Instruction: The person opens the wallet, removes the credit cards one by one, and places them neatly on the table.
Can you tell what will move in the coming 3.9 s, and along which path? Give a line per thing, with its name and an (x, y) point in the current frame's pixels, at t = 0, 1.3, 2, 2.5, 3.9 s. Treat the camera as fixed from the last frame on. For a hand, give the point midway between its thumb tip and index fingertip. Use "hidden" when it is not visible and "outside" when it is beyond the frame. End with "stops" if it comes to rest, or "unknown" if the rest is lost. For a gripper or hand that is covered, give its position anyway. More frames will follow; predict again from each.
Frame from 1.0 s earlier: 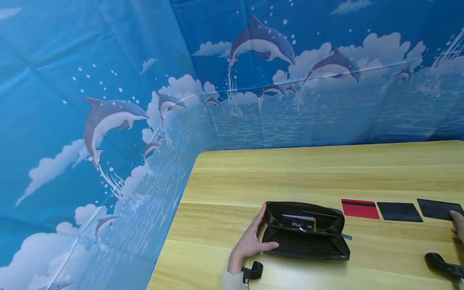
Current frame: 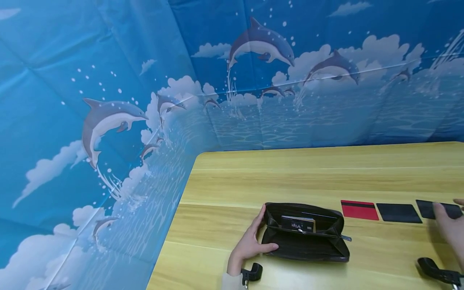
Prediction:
right hand: (462, 198) (320, 223) (321, 216) (322, 216) (324, 220)

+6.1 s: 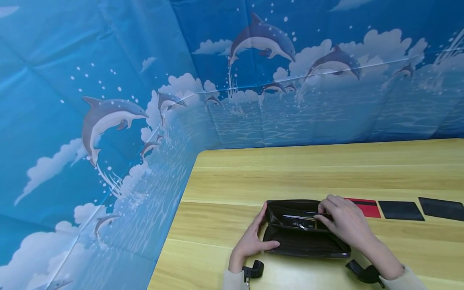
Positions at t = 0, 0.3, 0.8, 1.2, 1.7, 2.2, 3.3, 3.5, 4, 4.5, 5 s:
plain black card: (315, 214) (316, 215) (315, 215) (315, 215) (318, 213) (320, 209) (331, 199) (334, 198) (351, 190) (358, 196) (363, 202)
right hand: (326, 216) (327, 219) (328, 217) (329, 218) (329, 217) (327, 213) (340, 204) (341, 201) (359, 195) (364, 197) (369, 203)

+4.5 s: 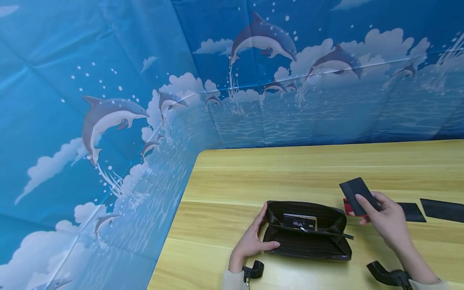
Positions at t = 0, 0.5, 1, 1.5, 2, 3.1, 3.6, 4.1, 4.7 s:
plain black card: (359, 197) (364, 203) (374, 202) (372, 200) (368, 217) (372, 235) stops
right hand: (365, 198) (370, 204) (378, 202) (381, 204) (386, 210) (399, 239) (395, 241) stops

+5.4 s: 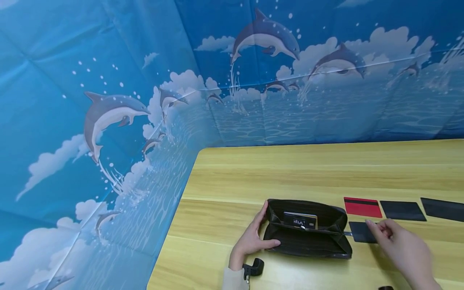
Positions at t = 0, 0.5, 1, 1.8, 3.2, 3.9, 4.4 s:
right hand: (378, 227) (322, 222) (318, 221) (319, 222) stops

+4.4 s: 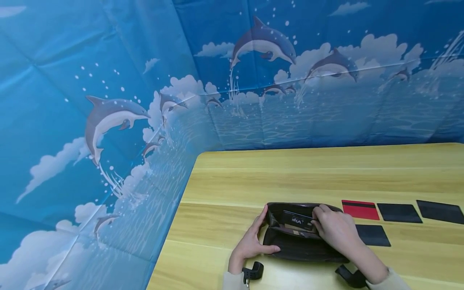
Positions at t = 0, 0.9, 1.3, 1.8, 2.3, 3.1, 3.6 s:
black VIP card: (299, 220) (297, 216) (298, 213) (300, 212) (301, 212) (311, 206) (328, 206)
right hand: (322, 221) (319, 220) (319, 217) (321, 213) (321, 211) (329, 201) (347, 201)

